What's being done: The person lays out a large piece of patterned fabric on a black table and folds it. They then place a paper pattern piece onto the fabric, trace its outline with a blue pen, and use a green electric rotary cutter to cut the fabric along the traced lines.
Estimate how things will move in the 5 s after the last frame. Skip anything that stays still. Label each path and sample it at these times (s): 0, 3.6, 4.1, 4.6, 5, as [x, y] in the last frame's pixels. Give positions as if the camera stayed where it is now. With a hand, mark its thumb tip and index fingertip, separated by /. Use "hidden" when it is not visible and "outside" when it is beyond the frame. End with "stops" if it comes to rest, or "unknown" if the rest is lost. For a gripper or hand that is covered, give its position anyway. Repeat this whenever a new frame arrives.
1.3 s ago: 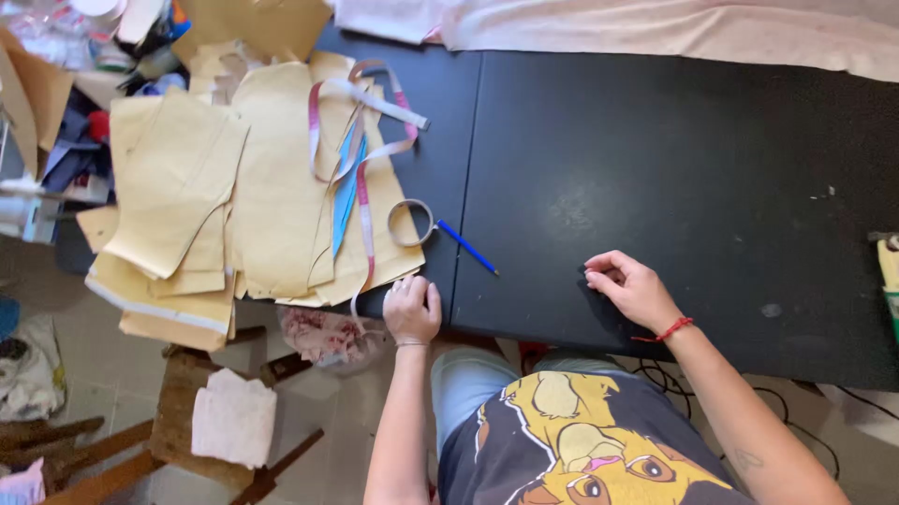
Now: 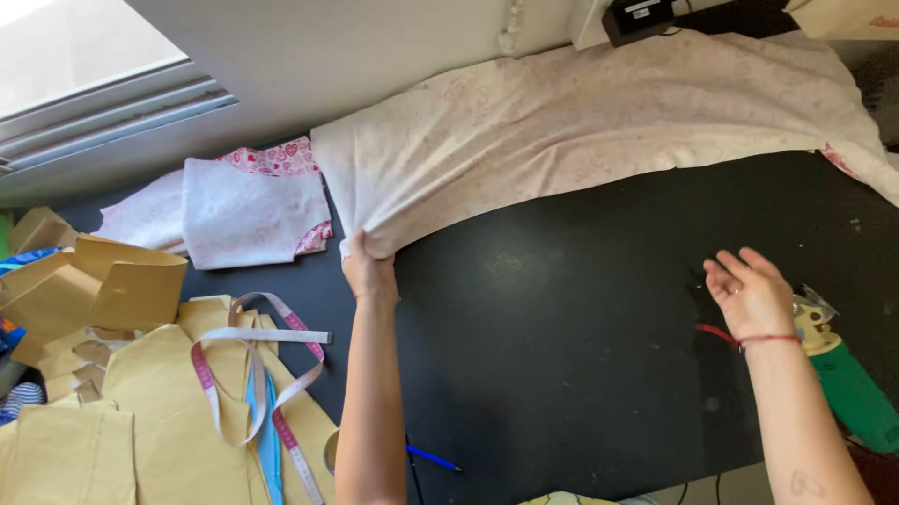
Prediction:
large heart-print fabric: [590, 123] [603, 265] [576, 260] [620, 263] [620, 263]
left hand: [363, 231]/[363, 224] [366, 204]/[355, 206] [348, 212]/[337, 214] [374, 310]/[384, 289] [454, 485]/[455, 476]
right hand: [728, 263]/[741, 250] [723, 97]/[719, 78] unknown

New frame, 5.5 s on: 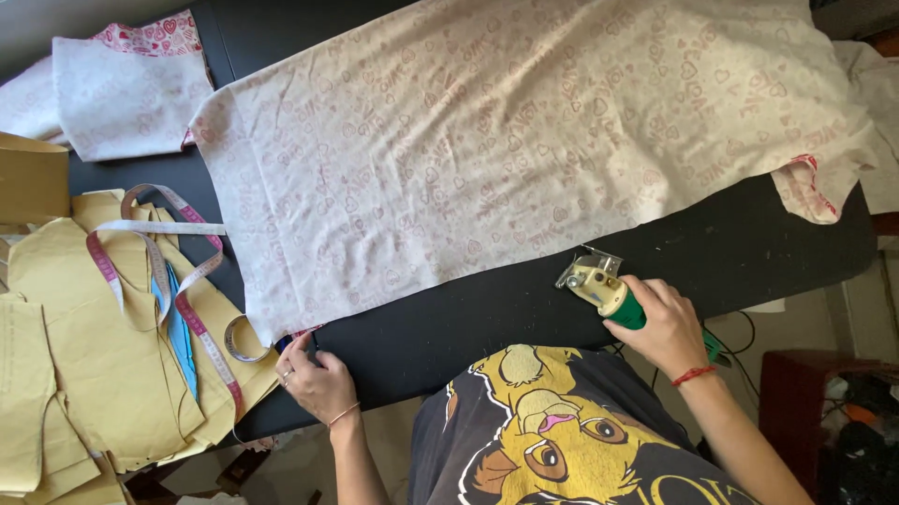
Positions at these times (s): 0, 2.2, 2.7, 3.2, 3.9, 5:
large heart-print fabric: [527, 140] [467, 76] [368, 19] [516, 131] [562, 135] [590, 128]
left hand: [315, 361]/[306, 339] [186, 201]/[214, 206] outside [280, 340]/[283, 340] [419, 92]/[418, 92] outside

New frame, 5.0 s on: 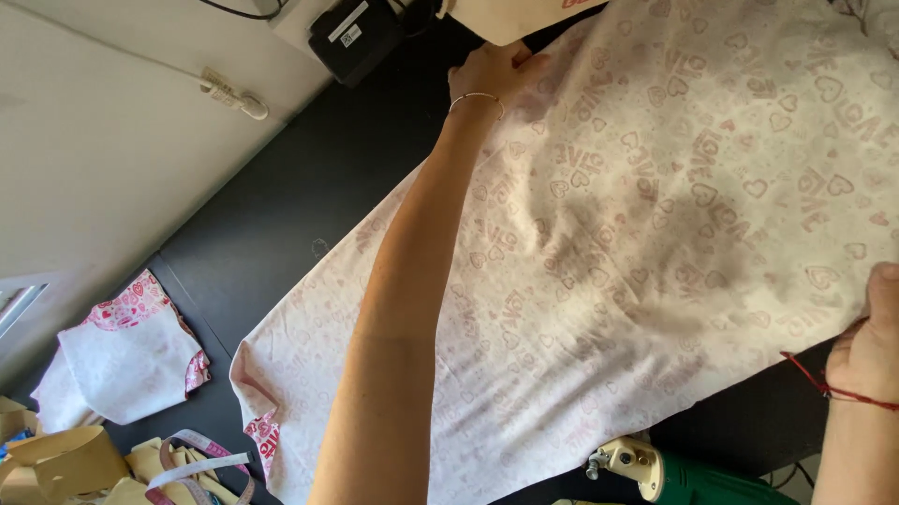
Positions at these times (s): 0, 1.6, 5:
large heart-print fabric: [604, 252] [536, 228] [470, 300]
left hand: [544, 59]/[528, 77] outside [318, 442]/[300, 431]
right hand: [886, 278]/[889, 256] [831, 222]/[819, 210] [606, 88]/[622, 75]

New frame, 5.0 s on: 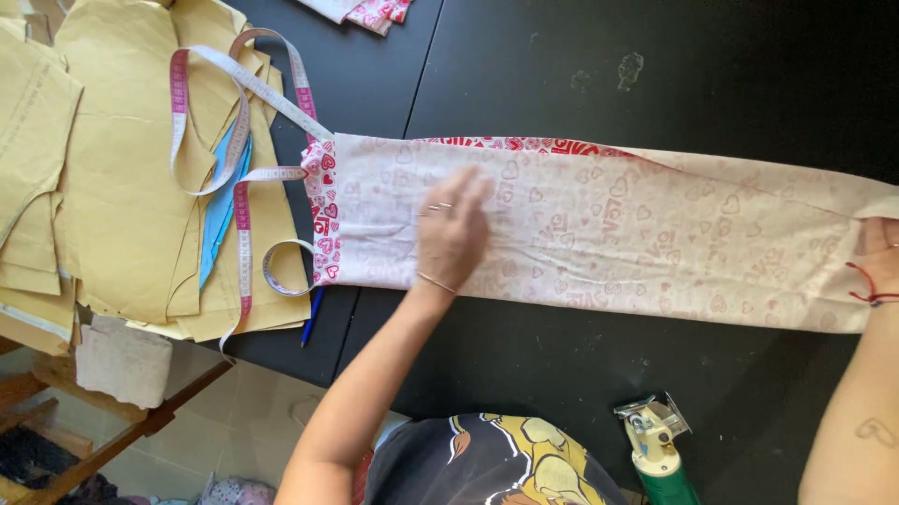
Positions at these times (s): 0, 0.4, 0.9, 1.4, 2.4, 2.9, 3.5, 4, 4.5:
large heart-print fabric: [611, 231] [635, 229] [676, 233] [644, 222] [604, 227] [604, 227] [604, 227] [572, 189] [468, 198]
left hand: [471, 205]/[488, 180] [540, 230]/[528, 175] [526, 226]/[519, 174] [519, 221]/[509, 167] [415, 212]/[379, 173] [493, 262]/[468, 220] [454, 266]/[420, 229] [425, 324]/[396, 294] [292, 336]/[294, 333]
right hand: [873, 212]/[877, 215] [824, 242]/[835, 224] unknown

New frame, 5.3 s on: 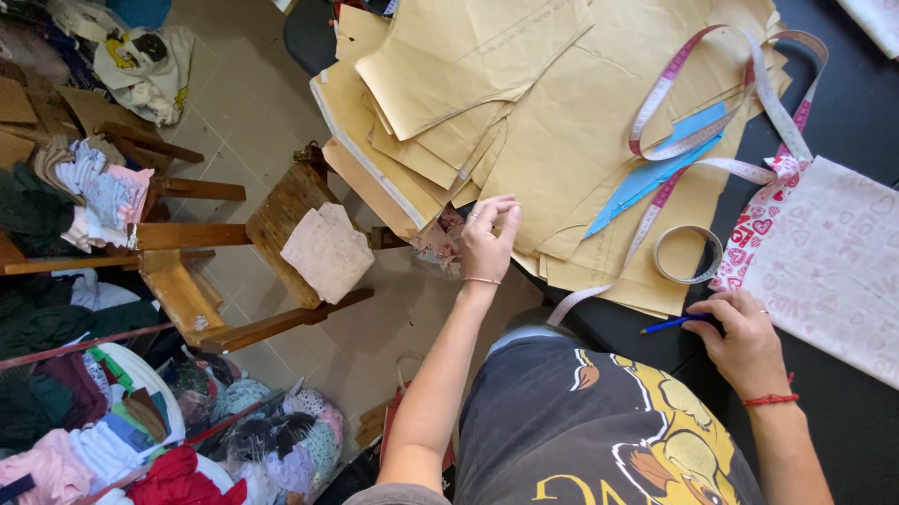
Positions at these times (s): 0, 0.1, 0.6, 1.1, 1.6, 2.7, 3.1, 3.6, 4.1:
blue pen: [677, 323] [677, 328] [807, 311] [779, 306] [786, 315] [717, 229] [711, 248] [703, 239] [729, 227]
thin stack of brown paper patterns: [471, 63] [471, 63] [471, 63] [474, 46] [584, 58] [582, 114] stops
small paper pattern marked 4 DEL: hidden hidden hidden hidden [448, 79] [597, 107] [654, 170] [636, 170] [636, 170]
small paper pattern marked T4 ESP: hidden hidden hidden hidden hidden [472, 58] [472, 58] [482, 32] [642, 198]
left hand: [516, 212]/[517, 212] [497, 203]/[500, 199] [405, 206]/[379, 197] [424, 135]/[398, 152] [511, 169]/[501, 165] [561, 238]/[577, 214] [564, 274]/[601, 273] [490, 124]/[478, 92] [520, 173]/[535, 122]
right hand: [689, 323]/[694, 311] [693, 327]/[696, 317] [798, 325]/[806, 307] [759, 309]/[771, 302] [765, 313]/[775, 310] [686, 242]/[724, 202] [715, 223]/[719, 208] [677, 237]/[700, 209] [722, 225]/[724, 196]

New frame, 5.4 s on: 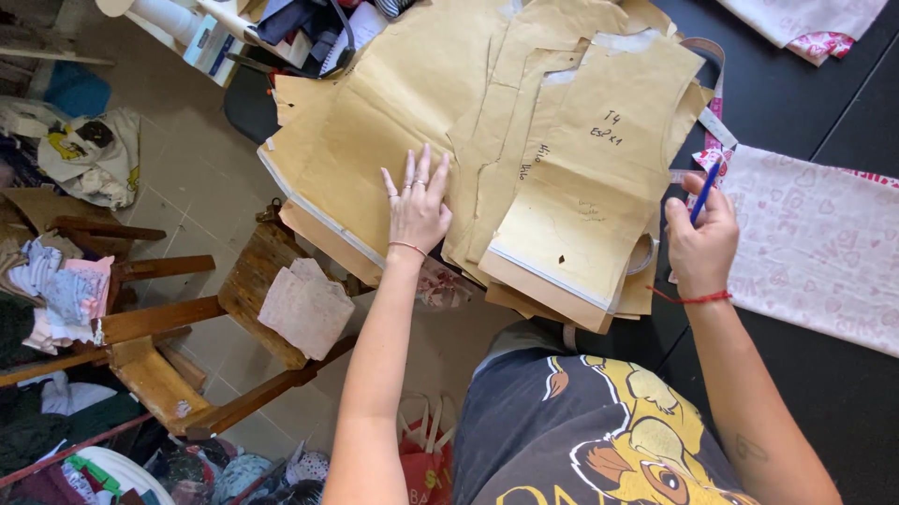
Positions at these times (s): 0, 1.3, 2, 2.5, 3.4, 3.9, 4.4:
blue pen: [704, 194] [660, 243] [659, 204] [663, 189] outside outside outside
thick stack of brown paper patterns: [386, 133] [484, 128] [519, 188] [479, 163] stops
large paper pattern marked 10 DEL: hidden hidden [540, 155] [597, 156] outside outside outside
left hand: [442, 205]/[444, 155] [474, 233]/[483, 227] [549, 277]/[565, 280] [596, 293]/[582, 294] [778, 242]/[802, 188] [813, 233]/[791, 221] [759, 244]/[752, 233]
right hand: [674, 199]/[684, 177] [634, 224]/[616, 214] [610, 208]/[636, 176] [627, 194]/[676, 155] outside outside outside

